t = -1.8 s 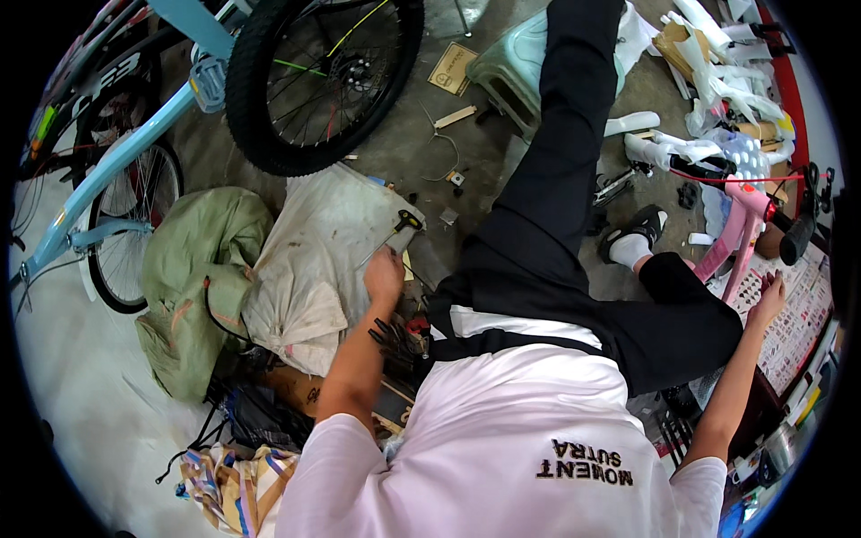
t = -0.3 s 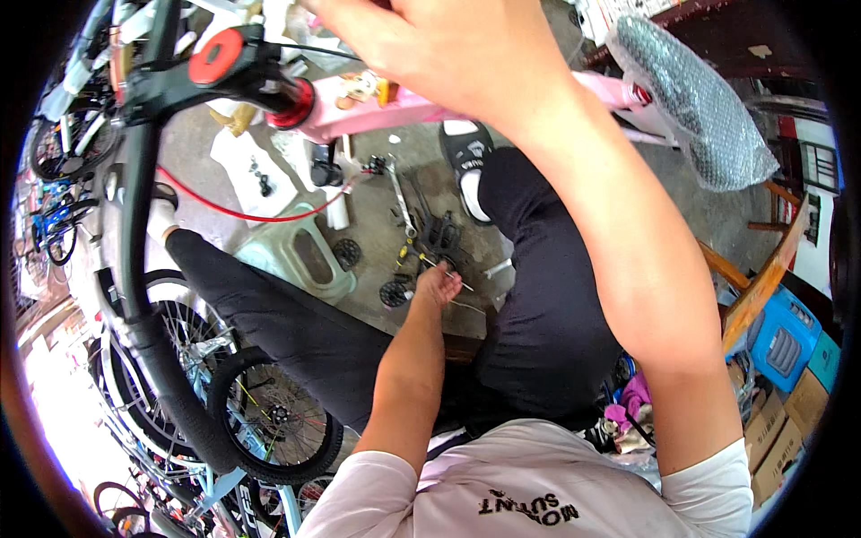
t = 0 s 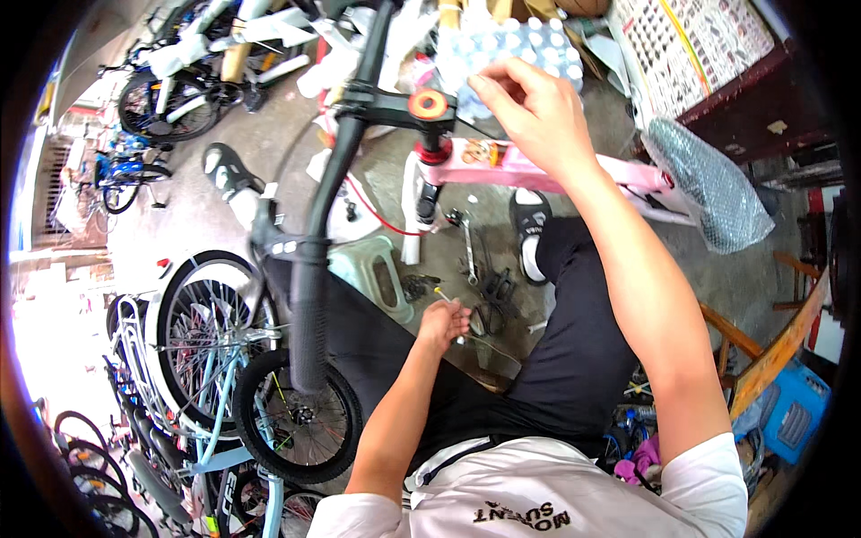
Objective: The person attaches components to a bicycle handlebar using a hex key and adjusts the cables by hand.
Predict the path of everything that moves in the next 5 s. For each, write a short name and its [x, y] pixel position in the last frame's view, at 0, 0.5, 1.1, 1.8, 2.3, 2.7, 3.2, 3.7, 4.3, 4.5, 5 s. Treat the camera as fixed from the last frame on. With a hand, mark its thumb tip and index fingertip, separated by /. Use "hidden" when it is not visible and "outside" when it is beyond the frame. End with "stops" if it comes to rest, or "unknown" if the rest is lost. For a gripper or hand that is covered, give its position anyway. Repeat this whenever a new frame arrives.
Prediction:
black and yellow T-handle hex key: [443, 296] [288, 375] [214, 432] [151, 307] [224, 211] [227, 207] [250, 208] [234, 204] [235, 206] [236, 208] [253, 199]
pink bicycle frame with black handlebar: [428, 128] [414, 116] [426, 156] [436, 189] [437, 195] [437, 195] [435, 197] [436, 198] [429, 200] stops
left hand: [455, 300]/[459, 304] [318, 368]/[323, 370] [241, 410]/[246, 404] [172, 295]/[168, 265] [246, 209]/[255, 190] [251, 208]/[263, 186] [261, 201]/[284, 195] [253, 206]/[259, 181] [244, 205]/[261, 184] [243, 211]/[259, 198] [262, 201]/[281, 196]
right hand: [475, 86]/[483, 84] [418, 74]/[394, 97] [434, 117]/[411, 142] [421, 133]/[413, 156] [384, 98]/[360, 121] [379, 98]/[363, 128] [379, 102]/[361, 124] [379, 104]/[365, 126] [373, 105]/[360, 129] stops

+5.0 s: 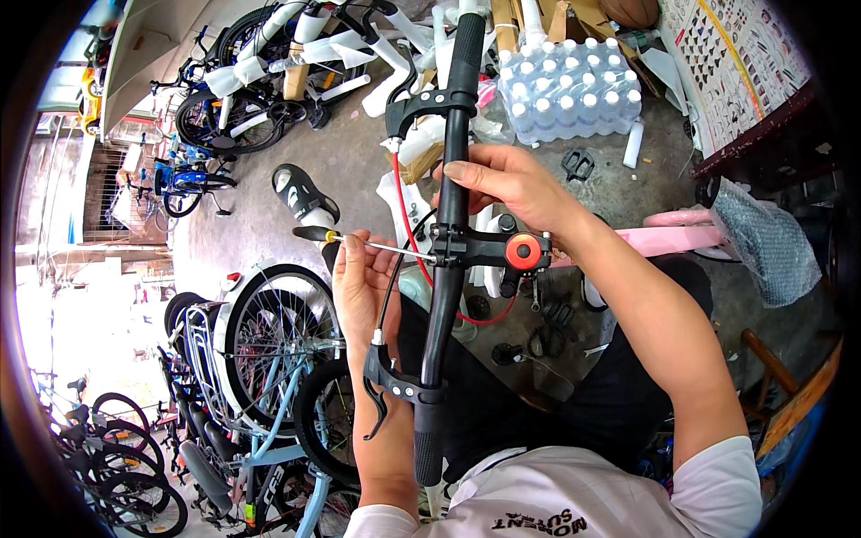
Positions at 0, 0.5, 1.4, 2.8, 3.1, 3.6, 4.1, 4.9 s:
black and yellow T-handle hex key: [335, 237] [338, 241] [305, 258] [303, 249] [314, 247] [312, 249] [314, 248] [306, 252]
left hand: [345, 240]/[362, 234] [312, 236]/[327, 239] [267, 264]/[265, 226] [272, 245]/[261, 229] [287, 239]/[269, 240] [290, 239]/[273, 249] [278, 207]/[277, 242] [264, 282]/[270, 221]
right hand: [451, 167]/[436, 180] [446, 176]/[430, 184] [450, 159]/[434, 185] [500, 113]/[460, 157] [501, 109]/[465, 151] [441, 116]/[443, 136] [417, 107]/[461, 137] [410, 130]/[430, 166]

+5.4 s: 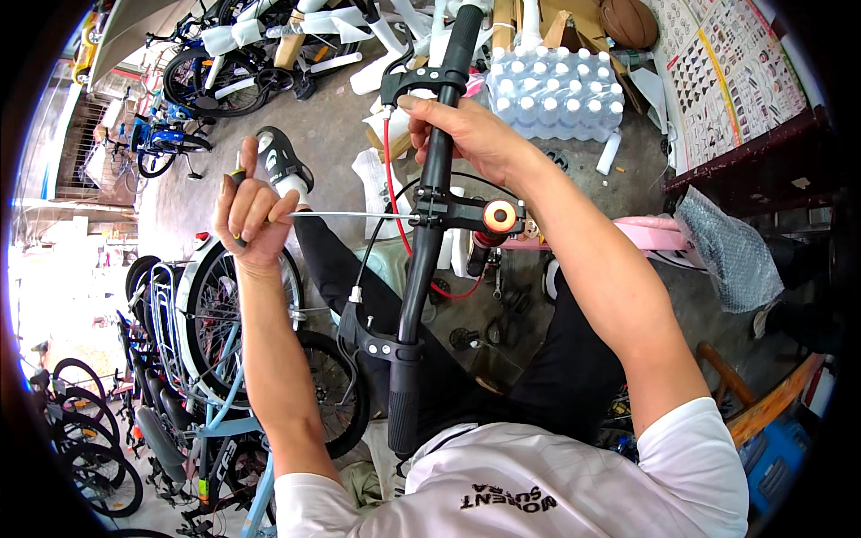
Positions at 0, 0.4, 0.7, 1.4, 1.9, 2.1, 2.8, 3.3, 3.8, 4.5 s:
black and yellow T-handle hex key: [287, 214] [286, 196] [296, 218] [289, 200] [271, 212] [279, 203] [300, 190] [302, 190] [303, 191] [320, 186]
pink bicycle frame with black handlebar: [476, 215] [480, 213] [479, 212] [482, 211] [486, 214] [498, 214] [544, 205] [530, 208] [575, 191] [553, 189]
left hand: [222, 178]/[253, 138] [249, 189]/[242, 172] [237, 201]/[253, 211] [239, 240]/[256, 184] [228, 255]/[237, 210] [227, 254]/[236, 203] [253, 235]/[260, 182] [256, 236]/[263, 193] [262, 222]/[279, 182] [272, 221]/[287, 186]
right hand: [404, 104]/[415, 134] [407, 100]/[418, 130] [406, 98]/[413, 129] [408, 110]/[422, 150] [420, 161]/[452, 191] [439, 160]/[472, 190] [507, 142]/[515, 162] [492, 142]/[505, 166] [542, 125]/[533, 142] [520, 132]/[523, 150]

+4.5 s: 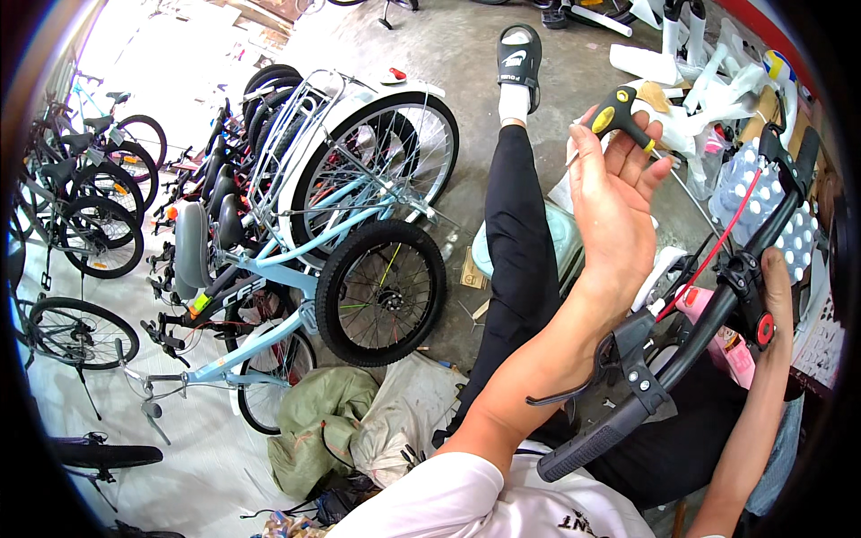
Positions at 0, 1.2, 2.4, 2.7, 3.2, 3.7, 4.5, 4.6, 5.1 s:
black and yellow T-handle hex key: [652, 148] [632, 147] [584, 122] [561, 131] [582, 132] [597, 137] [587, 127] [582, 123] [576, 122]
pink bicycle frame with black handlebar: [753, 311] [741, 314] [739, 299] [731, 295] [733, 294] [731, 292] stops
left hand: [574, 129]/[604, 109] [614, 96]/[651, 67] [587, 76]/[586, 67] [571, 70]/[571, 52] [590, 74]/[591, 59] [597, 45]/[588, 74] [591, 22]/[552, 72] [575, 21]/[555, 83] [548, 49]/[551, 54]
right hand: [771, 249]/[755, 258] [759, 235]/[723, 260] [755, 229]/[730, 264] [746, 230]/[718, 251] [747, 229]/[722, 255] [748, 232]/[711, 256] stops

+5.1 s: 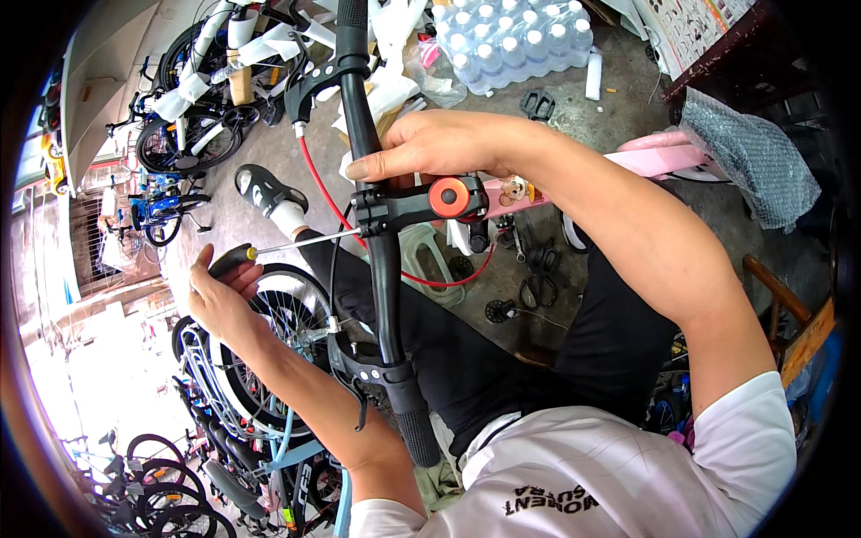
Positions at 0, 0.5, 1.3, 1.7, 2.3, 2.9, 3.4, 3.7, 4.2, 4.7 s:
left hand: [195, 264]/[211, 243] [218, 294]/[225, 253] [215, 277]/[201, 243] [219, 272]/[216, 238] [218, 250]/[209, 234] [203, 254]/[229, 226] [200, 251]/[231, 199] [223, 234]/[248, 240] [242, 190]/[238, 237] [196, 200]/[229, 222]

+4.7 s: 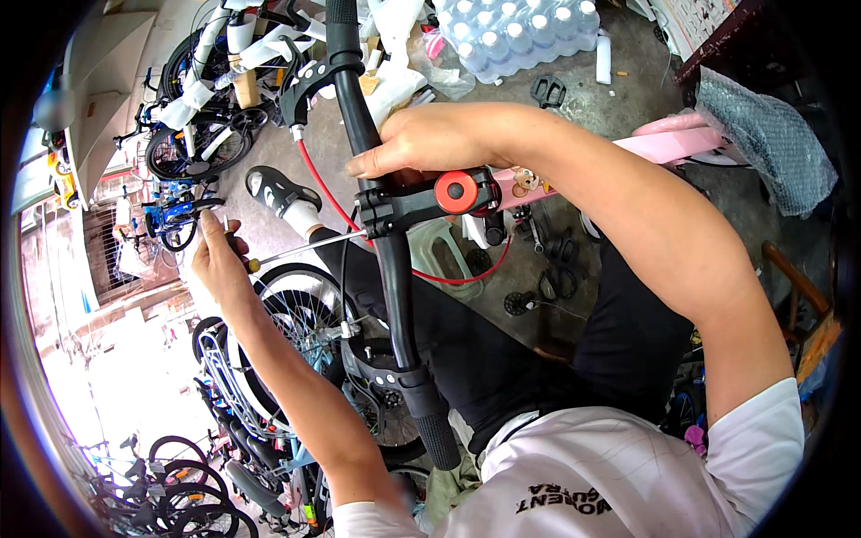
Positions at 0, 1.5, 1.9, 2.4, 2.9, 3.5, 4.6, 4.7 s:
black and yellow T-handle hex key: [257, 264] [252, 251] [251, 243] [257, 232] [248, 249] [264, 236] [244, 253] [244, 251]
left hand: [203, 208]/[238, 227] [220, 217]/[233, 214] [215, 212]/[223, 205] [188, 267]/[200, 250] [211, 246]/[209, 199] [218, 231]/[206, 216] [204, 241]/[227, 192] [207, 240]/[231, 196]

